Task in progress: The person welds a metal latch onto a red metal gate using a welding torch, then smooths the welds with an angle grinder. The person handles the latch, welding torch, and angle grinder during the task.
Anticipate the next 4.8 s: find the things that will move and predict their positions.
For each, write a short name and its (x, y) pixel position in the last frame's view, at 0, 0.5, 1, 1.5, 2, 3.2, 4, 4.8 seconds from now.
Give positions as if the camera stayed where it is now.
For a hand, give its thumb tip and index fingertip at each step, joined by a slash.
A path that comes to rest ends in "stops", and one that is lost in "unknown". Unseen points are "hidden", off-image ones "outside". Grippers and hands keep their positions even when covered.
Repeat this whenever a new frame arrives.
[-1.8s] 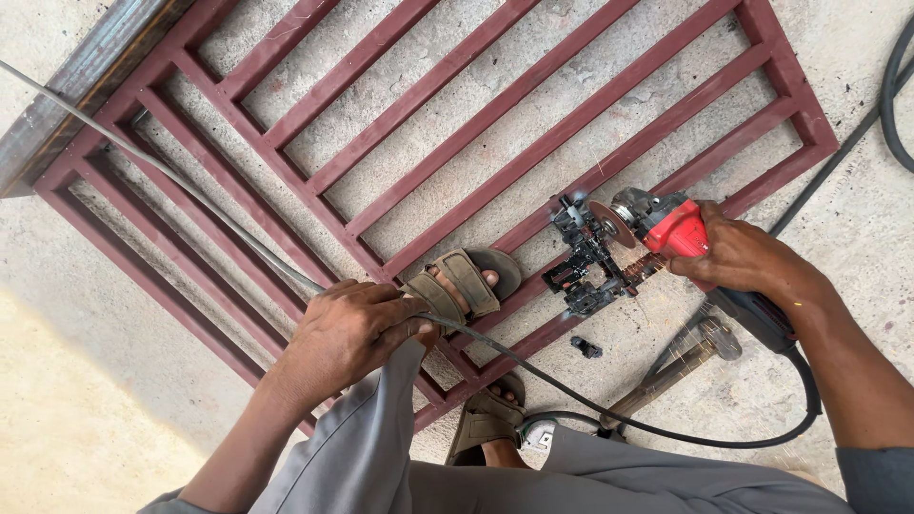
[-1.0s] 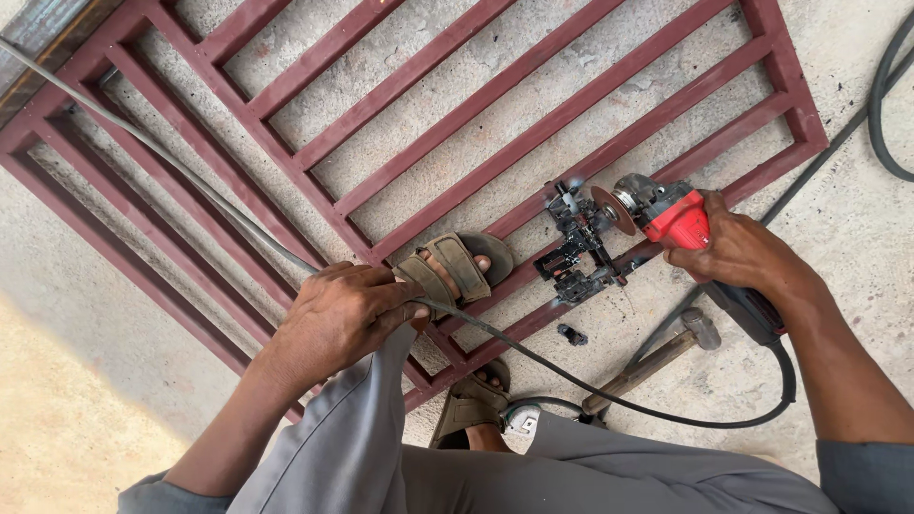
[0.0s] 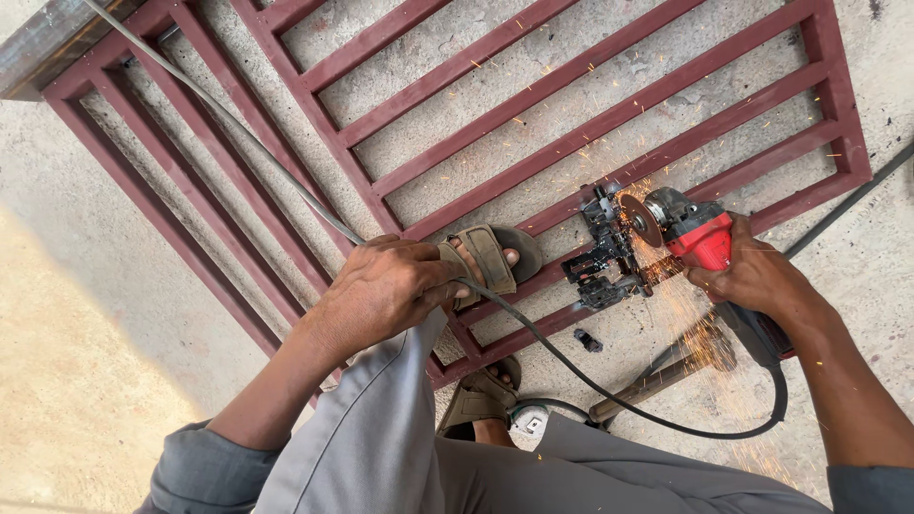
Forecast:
red and black angle grinder: (711, 250) (708, 247) (773, 256) (737, 308) (818, 291) (490, 156) (462, 172) (484, 184)
grinder power cord: (471, 284) (472, 282) (416, 311) (365, 313) (418, 264) stops
left hand: (457, 292)/(459, 271) (457, 282)/(464, 267) (396, 303)/(376, 311) (352, 276)/(335, 280) (696, 382)/(681, 280) (443, 206)/(480, 127) (385, 148)/(470, 144) (424, 159)/(497, 153)
right hand: (691, 279)/(742, 214) (689, 278)/(734, 211) (741, 274)/(804, 226) (707, 315)/(762, 291) (809, 267)/(829, 265) (561, 271)/(585, 283) (483, 194)/(461, 172) (509, 205)/(482, 173)

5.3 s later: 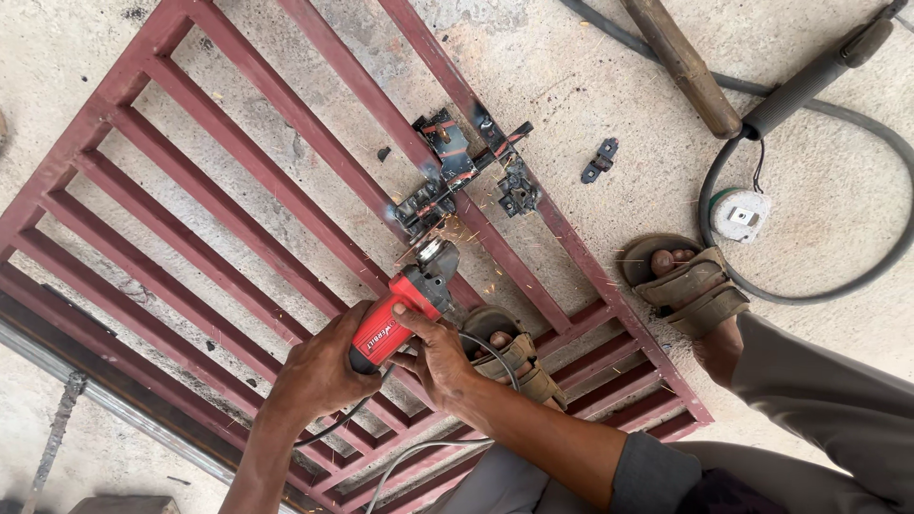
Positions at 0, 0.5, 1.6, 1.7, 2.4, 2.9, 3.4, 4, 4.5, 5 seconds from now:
red and black angle grinder: (393, 320) (399, 313) (395, 316) (396, 316) (398, 309) (389, 325) (455, 204) outside outside outside
grinder power cord: (421, 445) (421, 445) (421, 445) (421, 445) (421, 445) (421, 445) (421, 445) (341, 402) (402, 360) (557, 380)
left hand: (374, 386)/(367, 303) (382, 376)/(366, 294) (379, 380)/(365, 298) (384, 376)/(372, 292) (377, 376)/(367, 296) (384, 389)/(365, 304) (480, 370)/(414, 263) (336, 421)/(345, 391) (394, 381)/(398, 368) (517, 431)/(547, 391)
right hand: (398, 308)/(388, 312) (400, 307)/(392, 305) (402, 309)/(398, 304) (402, 309)/(396, 307) (404, 303)/(394, 301) (391, 324)/(391, 312) (451, 194)/(453, 184) outside outside/(879, 7) (588, 323)/(613, 294)

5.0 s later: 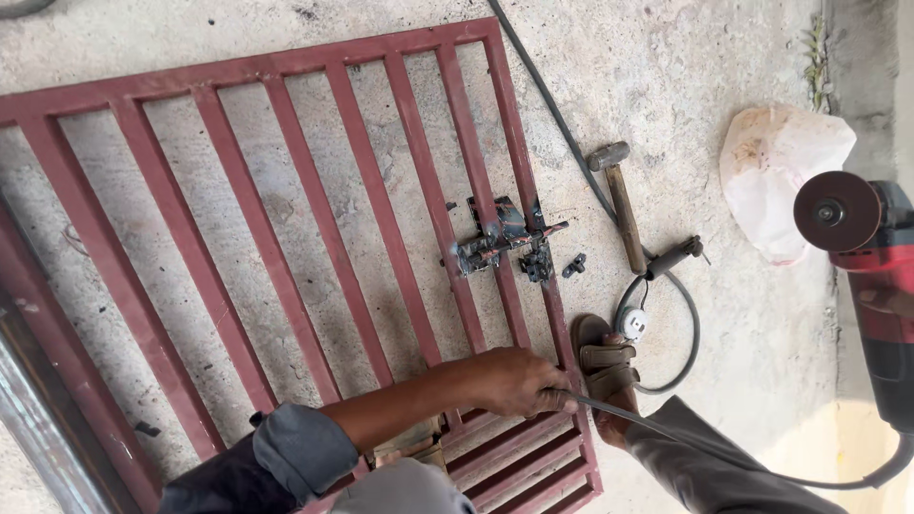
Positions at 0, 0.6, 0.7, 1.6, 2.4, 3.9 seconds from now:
red and black angle grinder: (885, 293) (674, 304) (647, 324) (604, 326) (683, 280) (697, 479)
grinder power cord: (568, 395) (468, 392) (465, 397) (470, 398) (331, 305) (502, 395)
left hand: (576, 413)/(558, 405) (458, 424)/(455, 409) (460, 422)/(454, 410) (475, 411)/(460, 406) (328, 300)/(351, 260) (734, 392)/(681, 354)
right hand: (574, 365)/(576, 353) (645, 305)/(654, 282) (617, 318)/(627, 294) (575, 329)/(599, 309) (689, 268)/(669, 265) (726, 478)/(673, 457)

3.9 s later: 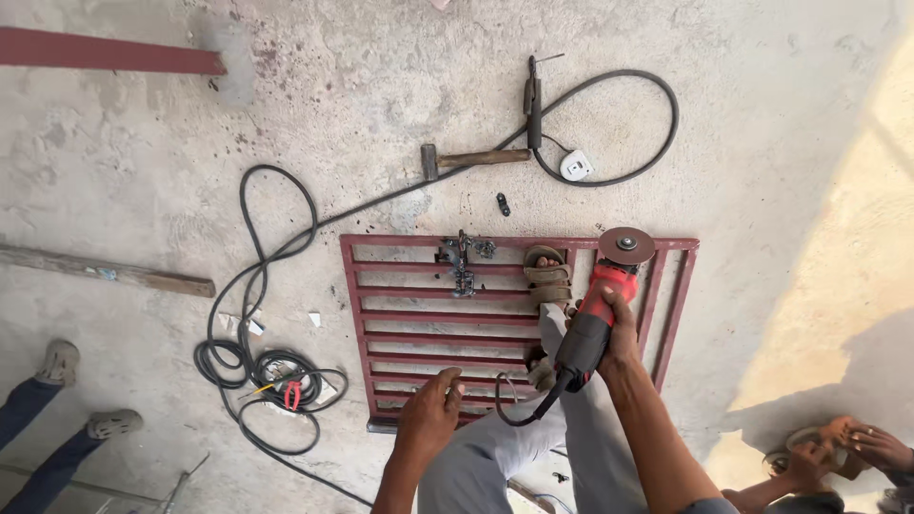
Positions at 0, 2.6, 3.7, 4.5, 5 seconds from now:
red and black angle grinder: (601, 303) (432, 327) (427, 300) stops
grinder power cord: (478, 380) (498, 360) stops
left hand: (461, 386)/(455, 371) outside (383, 194)/(386, 184) stops
right hand: (610, 291)/(593, 294) (421, 319)/(432, 340) (424, 290)/(435, 313) stops

